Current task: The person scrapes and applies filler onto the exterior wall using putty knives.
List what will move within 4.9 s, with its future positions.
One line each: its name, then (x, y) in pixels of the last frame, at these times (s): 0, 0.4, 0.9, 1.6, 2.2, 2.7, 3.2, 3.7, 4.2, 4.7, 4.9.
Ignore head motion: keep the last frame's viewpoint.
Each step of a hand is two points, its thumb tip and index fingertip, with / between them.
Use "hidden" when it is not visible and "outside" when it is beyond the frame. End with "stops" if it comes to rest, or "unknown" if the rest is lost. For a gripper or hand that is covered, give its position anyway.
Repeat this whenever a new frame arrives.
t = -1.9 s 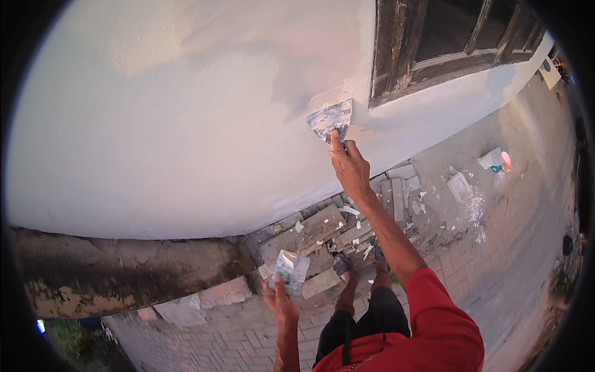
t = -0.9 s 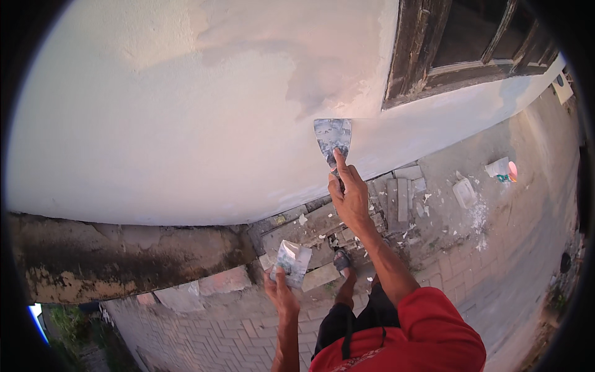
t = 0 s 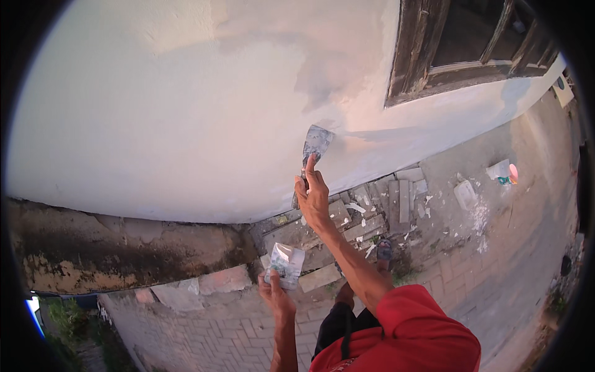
wide putty knife with dark handle: (313, 153) (338, 136) (343, 146) (302, 172) (356, 169) (384, 180) (427, 159) (444, 63) outside outside outside
flat rectangular metal scraper: (285, 265) (289, 263) (287, 269) (292, 265) (293, 245) (316, 220) (309, 219) (304, 227) (317, 242) (323, 238) (324, 241)
left hand: (272, 271)/(273, 270) (275, 268)/(276, 267) (275, 275)/(275, 274) (279, 271)/(279, 271) (277, 252)/(278, 249) (280, 219)/(284, 210) (276, 216)/(276, 208) (279, 235)/(277, 230) (298, 250)/(297, 248) (306, 247)/(304, 246) (307, 249)/(306, 247)
right hand: (298, 180)/(313, 153) (329, 160)/(339, 136) (328, 163)/(344, 143) (306, 193)/(312, 167) (372, 200)/(367, 173) (421, 188)/(397, 175) (502, 141)/(464, 136) (486, 105)/(464, 69) outside outside outside

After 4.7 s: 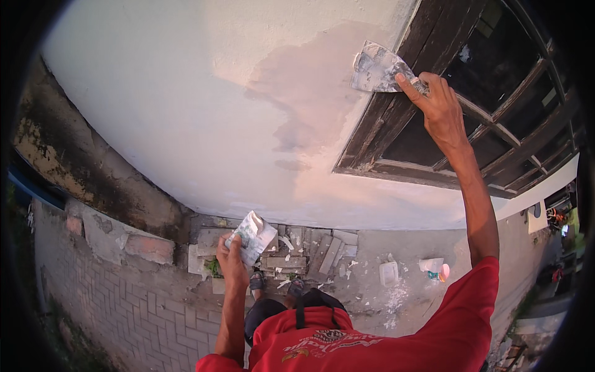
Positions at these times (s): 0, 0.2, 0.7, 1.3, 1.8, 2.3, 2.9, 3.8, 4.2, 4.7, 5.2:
wide putty knife with dark handle: (390, 74) (403, 88) (397, 78) (373, 91) (361, 122) (342, 157) (366, 127) (343, 124) (329, 154) (349, 147) (365, 116)
flat rectangular metal scraper: (251, 237) (250, 240) (257, 242) (243, 257) (241, 261) (239, 263) (238, 260) (235, 256) (229, 258) (228, 254) (232, 253)
left hand: (237, 237)/(236, 236) (237, 239)/(237, 238) (242, 242)/(242, 240) (231, 254)/(232, 254) (228, 260)/(228, 260) (226, 262)/(227, 262) (226, 259)/(226, 258) (222, 256)/(224, 256) (217, 258)/(218, 258) (216, 252)/(217, 251) (220, 252)/(220, 250)
right hand: (431, 99)/(399, 79) (434, 119)/(407, 93) (396, 123)/(396, 84) (368, 127)/(371, 95) (355, 155)/(358, 126) (332, 180)/(340, 159) (357, 162)/(364, 131) (336, 155)/(343, 127) (319, 179)/(328, 154) (344, 177)/(353, 149) (357, 147)/(367, 119)

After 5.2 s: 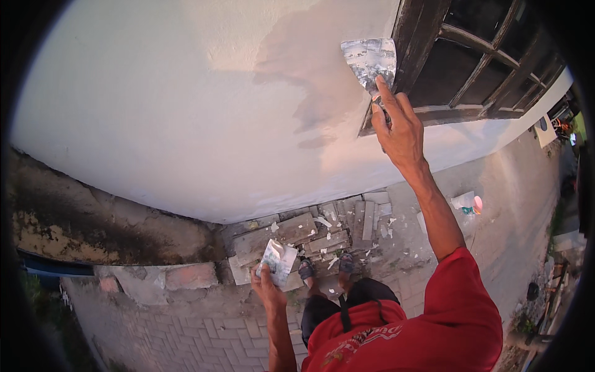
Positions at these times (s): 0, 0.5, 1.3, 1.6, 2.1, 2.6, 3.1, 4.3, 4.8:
wide putty knife with dark handle: (376, 74) (356, 125) (335, 152) (327, 160) (278, 153) (314, 149) (259, 155) (306, 130) (307, 161)
flat rectangular metal scraper: (277, 261) (277, 264) (278, 259) (257, 259) (231, 269) (233, 267) (231, 270) (240, 257) (238, 251)
left hand: (265, 265)/(264, 262) (266, 267)/(266, 267) (264, 263)/(265, 263) (244, 262)/(244, 262) (219, 272)/(221, 270) (220, 270)/(222, 268) (219, 273)/(220, 270) (227, 260)/(228, 257) (226, 251)/(228, 250)
right hand: (377, 110)/(380, 76) (358, 155)/(360, 128) (329, 171)/(337, 153) (315, 177)/(324, 158) (260, 167)/(284, 151) (309, 150)/(308, 143) (250, 169)/(270, 152) (280, 144)/(308, 132) (296, 169)/(303, 159)

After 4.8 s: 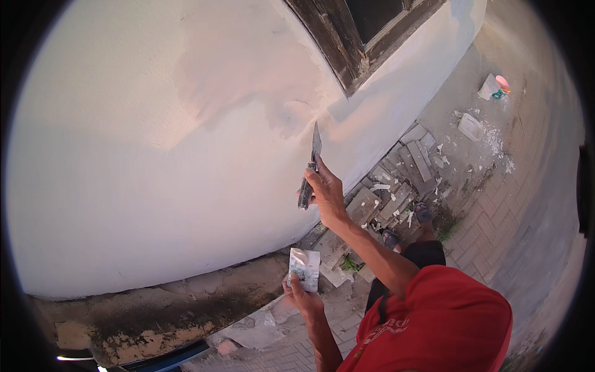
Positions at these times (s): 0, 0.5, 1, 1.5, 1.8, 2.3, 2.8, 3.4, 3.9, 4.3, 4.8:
wide putty knife with dark handle: (313, 158) (277, 144) (300, 120) (319, 155) (324, 127) (311, 162) (301, 173) (311, 165) (312, 117) (353, 157) (356, 173)
flat rectangular metal scraper: (303, 270) (300, 260) (306, 261) (309, 256) (311, 256) (309, 266) (314, 272) (318, 275) (321, 273) (322, 259) (305, 243)
left hand: (292, 275)/(294, 273) (289, 266)/(290, 264) (294, 267)/(296, 265) (298, 262)/(299, 260) (299, 261)/(300, 259) (299, 273)/(300, 271) (304, 279)/(303, 276) (308, 282)/(307, 278) (311, 281)/(311, 278) (310, 265)/(309, 264) (292, 245)/(294, 244)
right hand: (306, 173)/(311, 157) (268, 177)/(281, 143) (319, 154)/(308, 125) (328, 179)/(326, 152) (318, 149)/(326, 128) (309, 192)/(310, 162) (308, 200)/(308, 170) (319, 188)/(316, 163) (343, 136)/(320, 121) (366, 178)/(359, 158) (385, 184)/(364, 172)

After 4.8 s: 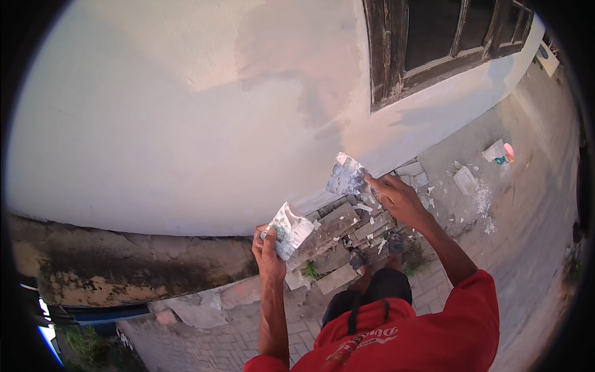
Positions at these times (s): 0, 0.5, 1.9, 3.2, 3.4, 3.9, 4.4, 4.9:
wide putty knife with dark handle: (356, 179) (334, 105) (298, 162) (479, 218) (490, 226) (498, 253) (514, 244) (512, 184)
flat rectangular metal scraper: (287, 231) (286, 256) (294, 265) (450, 237) (465, 244) (471, 274) (480, 273) (486, 218)
left hand: (274, 229)/(276, 228) (274, 258)/(274, 257) (282, 268)/(283, 268) (439, 238)/(437, 235) (456, 240)/(453, 238) (463, 275)/(460, 269) (472, 274)/(469, 270) (479, 219)/(476, 217)
right hand: (380, 198)/(365, 180) (360, 133)/(343, 112) (297, 192)/(305, 160) (494, 217)/(486, 211) (504, 227)/(496, 218) (509, 257)/(501, 249) (526, 249)/(521, 240) (525, 188)/(514, 188)

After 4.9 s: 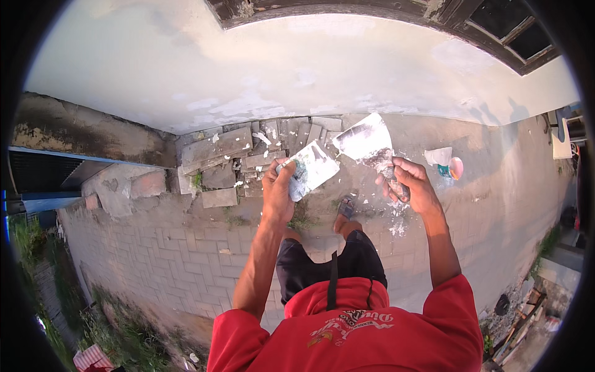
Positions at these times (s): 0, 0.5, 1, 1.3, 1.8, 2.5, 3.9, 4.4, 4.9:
wide putty knife with dark handle: (376, 151) (354, 128) (350, 134) (345, 123) (329, 112) (332, 113) (312, 114) (305, 118) (319, 112)
flat rectangular metal scraper: (310, 170) (316, 139) (306, 145) (297, 142) (278, 142) stops
left hand: (292, 163)/(293, 161) (307, 134)/(307, 134) (298, 142)/(297, 142) (289, 141)/(289, 140) (272, 142)/(273, 141) stops
right hand: (397, 168)/(382, 162) (375, 138)/(363, 129) (360, 141)/(356, 134) (346, 128)/(347, 122) (325, 112)/(332, 108) (327, 115)/(333, 110) (302, 116)/(310, 111) (299, 122)/(308, 114) (316, 125)/(320, 113)

